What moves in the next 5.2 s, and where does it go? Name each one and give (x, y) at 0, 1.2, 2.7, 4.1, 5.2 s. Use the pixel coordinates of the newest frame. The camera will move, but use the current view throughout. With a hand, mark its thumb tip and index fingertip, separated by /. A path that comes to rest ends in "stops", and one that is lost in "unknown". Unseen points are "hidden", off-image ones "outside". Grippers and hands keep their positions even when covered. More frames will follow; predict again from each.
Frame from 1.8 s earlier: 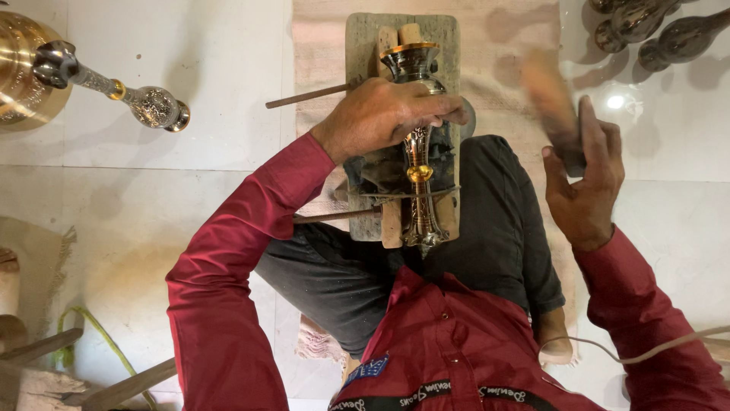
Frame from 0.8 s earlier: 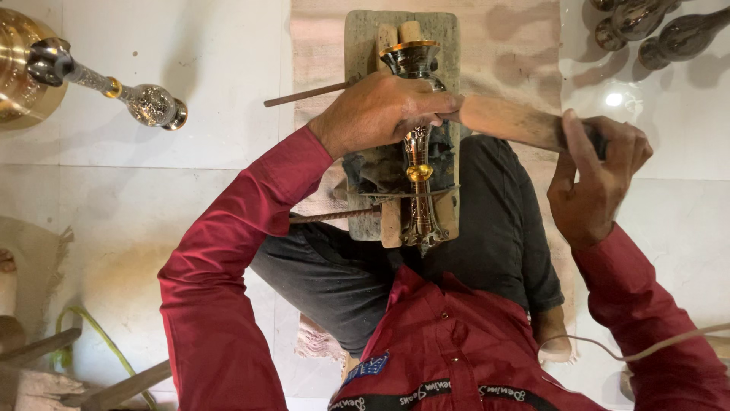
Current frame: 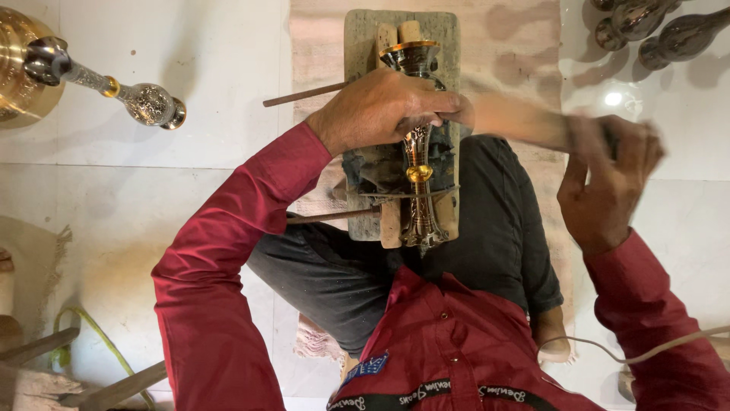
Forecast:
wooden mallet stick: (538, 126) (588, 132) (584, 109) (545, 130) (551, 133)
metal engraving chisel: (445, 116) (447, 115) (456, 106) (457, 109) (462, 110)
left hand: (436, 125)/(467, 104) (431, 120)/(480, 100) (448, 117)/(481, 87) (446, 117)/(488, 90) (449, 120)/(491, 97)
right hand: (581, 144)/(574, 113) (585, 157)/(625, 120) (546, 154)/(593, 111) (565, 165)/(581, 132) (562, 161)/(585, 128)

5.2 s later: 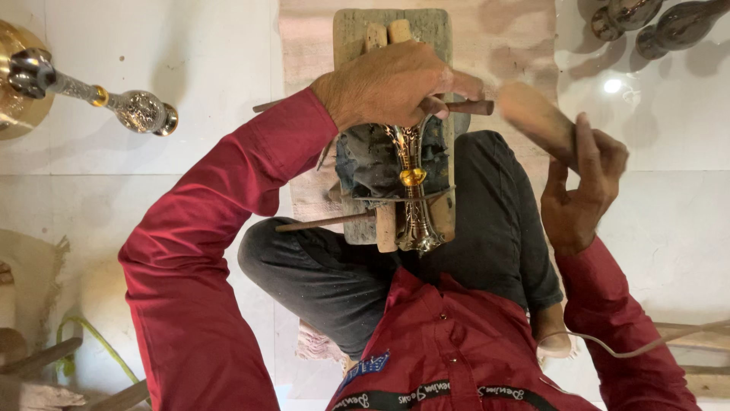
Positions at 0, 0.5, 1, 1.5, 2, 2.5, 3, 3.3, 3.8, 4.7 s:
wooden mallet stick: (547, 128) (586, 141) (487, 141) (496, 135) (543, 113) (582, 104) (589, 103) (536, 117) (555, 116) (588, 110)
metal engraving chisel: (456, 107) (457, 108) (438, 55) (454, 89) (456, 89) (458, 91) stops
left hand: (444, 117)/(485, 93) (441, 113)/(487, 93) (435, 76)/(454, 38) (439, 96)/(474, 69) (440, 100)/(478, 75) (441, 100)/(475, 80) (447, 102)/(477, 80) (440, 100)/(473, 85) (442, 104)/(481, 81) (448, 102)/(482, 83)
right hand: (559, 155)/(582, 122) (552, 164)/(576, 145) (491, 182)/(510, 138) (494, 173)/(514, 130) (534, 156)/(563, 114) (538, 153)/(573, 115) (541, 155)/(579, 116) (543, 155)/(566, 113) (542, 157)/(575, 119) (542, 157)/(595, 116)

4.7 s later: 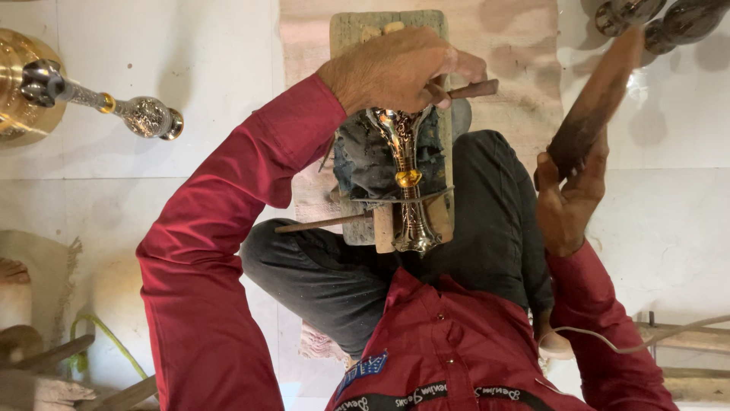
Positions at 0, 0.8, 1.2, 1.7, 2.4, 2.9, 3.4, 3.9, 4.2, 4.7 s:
wooden mallet stick: (591, 108) (494, 112) (485, 33) (390, 33) (406, 23) (416, 16) (394, 35) (421, 38) (408, 25) (429, 28)
metal engraving chisel: (461, 92) (371, 87) (369, 99) stops
left hand: (447, 102)/(481, 83) (379, 86)/(364, 61) (385, 95)/(359, 75) (388, 94)/(368, 78) (392, 97)/(363, 79) (392, 99)/(364, 85) (394, 98)/(371, 88) (397, 96)/(377, 86) (394, 97)/(374, 82) (396, 96)/(380, 85)
right hand: (545, 156)/(597, 114) (528, 148)/(519, 107) (554, 40)/(508, 13) (483, 32)/(408, 1) unknown

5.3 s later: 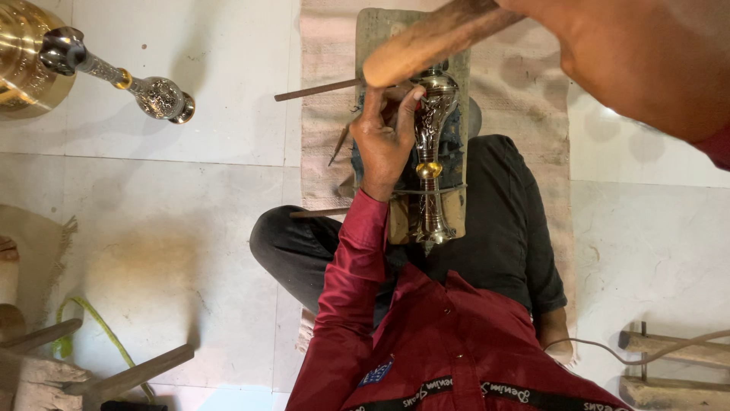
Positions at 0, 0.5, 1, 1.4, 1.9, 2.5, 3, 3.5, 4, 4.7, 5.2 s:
wooden mallet stick: (462, 25) (465, 22) (514, 57) (522, 53) (494, 18) (502, 23) (514, 65) (526, 16) (514, 38) (518, 35) (523, 35)
metal engraving chisel: (395, 94) (396, 90) (401, 78) (401, 73) (402, 75) (404, 76) (410, 86) (410, 84) (407, 87) (414, 84) (417, 83)
left hand: (413, 93)/(397, 70) (416, 90)/(399, 60) (413, 87)/(402, 54) (421, 84)/(413, 39) (421, 87)/(418, 46) (422, 86)/(417, 44) (423, 98)/(419, 67) (423, 98)/(417, 68) (425, 99)/(422, 79) (424, 98)/(423, 76) (422, 99)/(421, 67)
right hand: (560, 31)/(535, 18) (561, 32)/(524, 1) (569, 74)/(540, 33) (582, 71)/(548, 35) (573, 42)/(546, 18) (579, 45)/(554, 6) (569, 87)/(536, 51) (586, 52)/(553, 10) (591, 46)/(553, 15) (599, 50)/(556, 17) (607, 51)/(554, 19)

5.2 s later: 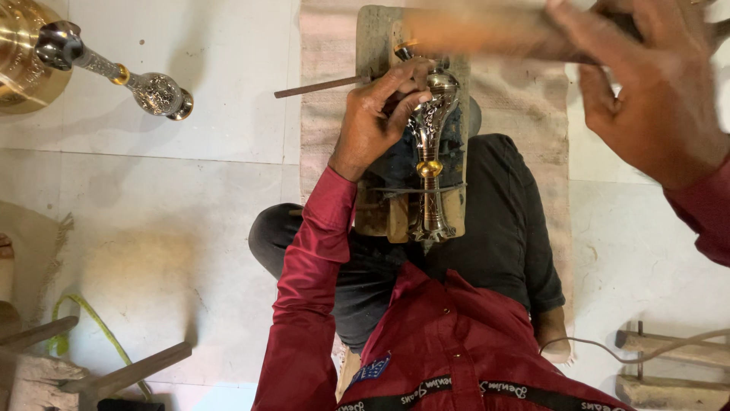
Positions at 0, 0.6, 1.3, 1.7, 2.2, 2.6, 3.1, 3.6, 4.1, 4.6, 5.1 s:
wooden mallet stick: (525, 34) (527, 37) (522, 49) (544, 35) (533, 63) (522, 96) (542, 63) (564, 65) (529, 87) (595, 48) (547, 60)
metal engraving chisel: (417, 81) (419, 81) (420, 82) (427, 79) (423, 70) (439, 75) (444, 76) (452, 75) (434, 83) stops
left hand: (422, 98)/(422, 65) (423, 100)/(425, 65) (423, 98)/(429, 68) (425, 99)/(434, 66) (421, 89)/(427, 71) (437, 95)/(444, 60) (442, 92)/(453, 51) (444, 93)/(465, 51) (430, 100)/(438, 69) (429, 95)/(434, 59) (434, 98)/(441, 63)
right hand: (608, 51)/(557, 18) (611, 53)/(555, 21) (603, 49)/(561, 21) (593, 76)/(571, 30) (587, 97)/(568, 57) (553, 131)/(545, 86) (595, 91)/(588, 40) (594, 102)/(601, 50) (570, 128)/(558, 87) (611, 89)/(612, 41) (632, 81)/(592, 44)

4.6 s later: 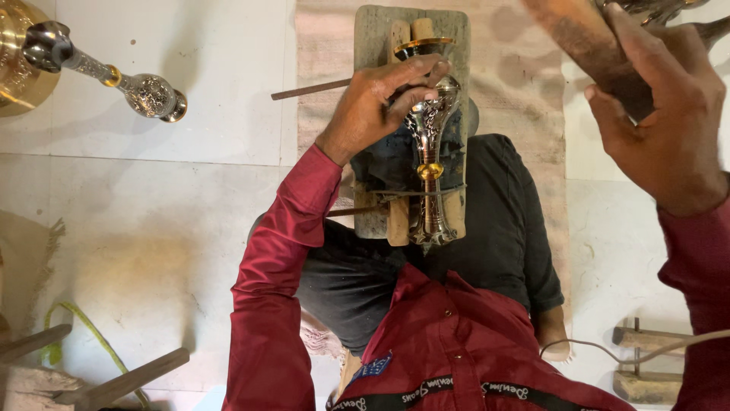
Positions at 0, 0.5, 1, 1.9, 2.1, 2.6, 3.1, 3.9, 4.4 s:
wooden mallet stick: (593, 48) (546, 60) (553, 50) (557, 50) (571, 48) (545, 64) (554, 65) (528, 87) (535, 71)
left hand: (427, 95)/(432, 59) (432, 98)/(439, 63) (430, 98)/(439, 60) (428, 96)/(443, 64) (428, 96)/(446, 65) (431, 95)/(449, 67) (434, 94)/(452, 68) (422, 95)/(434, 61) (426, 96)/(440, 65)
right hand: (609, 89)/(609, 41) (629, 81)/(590, 44) (618, 90)/(602, 55) (625, 72)/(581, 46) (628, 75)/(579, 48) (629, 93)/(598, 62) (634, 89)/(596, 57) (590, 102)/(560, 69) (616, 90)/(582, 55)

